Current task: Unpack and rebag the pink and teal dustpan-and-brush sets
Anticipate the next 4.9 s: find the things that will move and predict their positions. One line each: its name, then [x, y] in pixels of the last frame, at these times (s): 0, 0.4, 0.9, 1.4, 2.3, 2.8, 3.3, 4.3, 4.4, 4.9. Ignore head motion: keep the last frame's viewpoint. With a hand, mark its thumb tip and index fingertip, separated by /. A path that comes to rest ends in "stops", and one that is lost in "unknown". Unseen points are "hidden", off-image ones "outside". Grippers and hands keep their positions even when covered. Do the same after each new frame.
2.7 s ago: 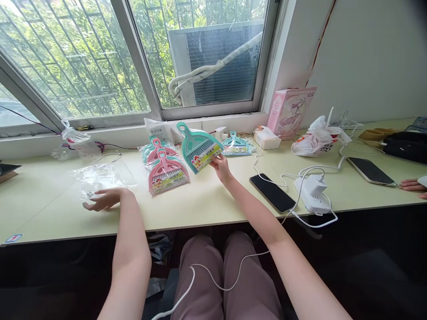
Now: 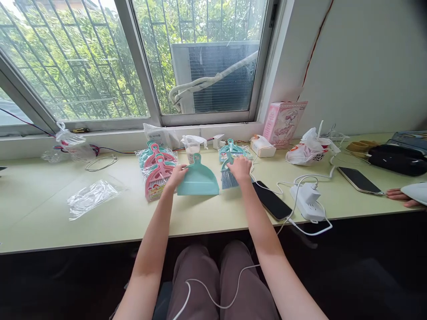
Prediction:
teal dustpan: [197, 179] [205, 187] [205, 184] [205, 180] [206, 171] [207, 173] [205, 171] [200, 159] stops
teal hand brush: [230, 172] [232, 181] [231, 173] [229, 162] [206, 170] [207, 171] [205, 169] [200, 158] stops
left hand: [190, 167]/[191, 169] [193, 170]/[196, 169] [195, 174]/[194, 176] unknown
right hand: [229, 162]/[232, 164] [229, 174]/[230, 173] unknown

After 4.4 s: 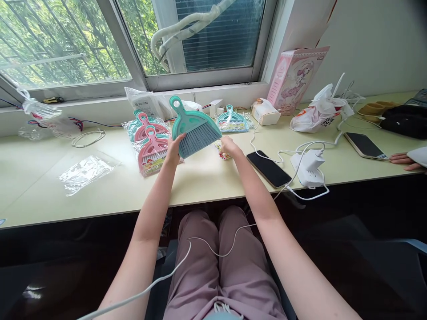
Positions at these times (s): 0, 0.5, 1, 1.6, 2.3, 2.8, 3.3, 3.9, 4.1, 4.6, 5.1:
teal dustpan: [194, 129] [193, 129] [192, 128] [184, 124] [189, 124] [193, 125] [198, 122] [194, 128] [191, 128] [179, 142] [181, 138]
teal hand brush: [194, 128] [193, 128] [192, 127] [182, 123] [188, 122] [191, 123] [196, 120] [192, 127] [189, 127] [177, 142] [178, 137]
colorful paper label card: [223, 153] [222, 151] [232, 128] [206, 121] [199, 135] [201, 136] [207, 130] [202, 135] [200, 134] [191, 143] [191, 140]
clear plastic bag: [87, 173] [87, 173] [87, 173] [87, 173] [87, 173] [87, 173] [87, 173] [91, 172] [80, 163] [120, 120] [141, 110]
left hand: [186, 132]/[182, 129] [184, 133]/[180, 128] [183, 132]/[178, 126] [179, 130]/[169, 122] [193, 136]/[178, 123] [192, 136]/[180, 124] [115, 155]/[104, 149] [101, 169]/[103, 163] [86, 160]/[90, 151] [125, 137]/[135, 124] [145, 138]/[161, 123]
right hand: [218, 155]/[220, 143] [222, 157]/[218, 150] [232, 126]/[235, 120] [207, 122]/[209, 129] [198, 132]/[204, 141] [199, 134]/[203, 136] [204, 131]/[207, 132] [201, 134]/[204, 134] [199, 134]/[202, 135] [191, 144]/[191, 143] [191, 140]/[192, 140]

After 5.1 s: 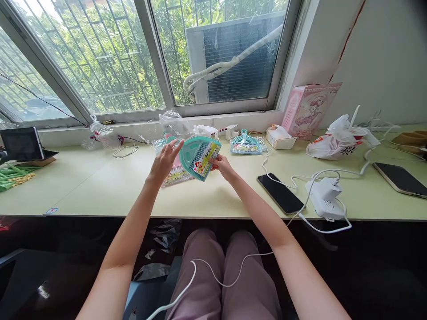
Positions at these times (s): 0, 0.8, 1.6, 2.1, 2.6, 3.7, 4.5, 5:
teal dustpan: [197, 156] [202, 148] [209, 141] [208, 147] [219, 143] [207, 145] [219, 140] [217, 143]
teal hand brush: [195, 155] [201, 147] [208, 140] [207, 145] [218, 141] [206, 142] [218, 139] [217, 141]
colorful paper label card: [206, 158] [209, 156] [214, 151] [213, 155] [222, 150] [222, 147] [221, 148] [222, 152]
clear plastic bag: [170, 133] [178, 130] [201, 129] [204, 138] [215, 136] [208, 137] [219, 136] [217, 139]
left hand: [169, 155]/[183, 143] [179, 150]/[179, 141] [204, 154]/[197, 142] [204, 159]/[199, 147] [211, 165]/[209, 179] [217, 151]/[220, 152] [211, 159]/[208, 157] [214, 152]/[213, 151]
right hand: [206, 158]/[207, 158] [209, 155]/[211, 155] [223, 145]/[221, 147] [215, 152]/[218, 153] [223, 148]/[227, 152] [216, 156]/[219, 156] [224, 149]/[227, 150] [222, 150]/[227, 150]

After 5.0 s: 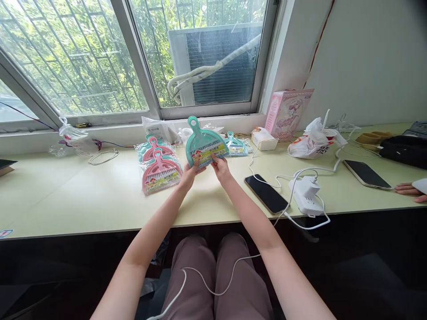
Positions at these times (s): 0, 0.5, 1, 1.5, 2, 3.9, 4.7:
teal dustpan: [204, 146] [199, 145] [179, 142] [187, 148] [185, 146] [171, 165] [157, 166]
teal hand brush: [204, 144] [198, 143] [179, 141] [187, 146] [184, 145] [171, 163] [157, 164]
colorful paper label card: [209, 155] [203, 153] [186, 146] [189, 155] [189, 156] [174, 174] hidden
clear plastic bag: [203, 142] [199, 143] [181, 140] [187, 147] [186, 146] [171, 165] [157, 165]
left hand: [200, 156]/[200, 154] [196, 160]/[195, 157] [176, 157]/[174, 153] [180, 161]/[179, 158] [180, 163]/[176, 153] [154, 175]/[154, 169] [166, 166]/[162, 155]
right hand: [209, 153]/[214, 153] [203, 154]/[206, 151] [207, 153]/[204, 148] [206, 151]/[206, 154] [206, 156]/[205, 162] [191, 170]/[188, 172] [173, 168]/[168, 161]

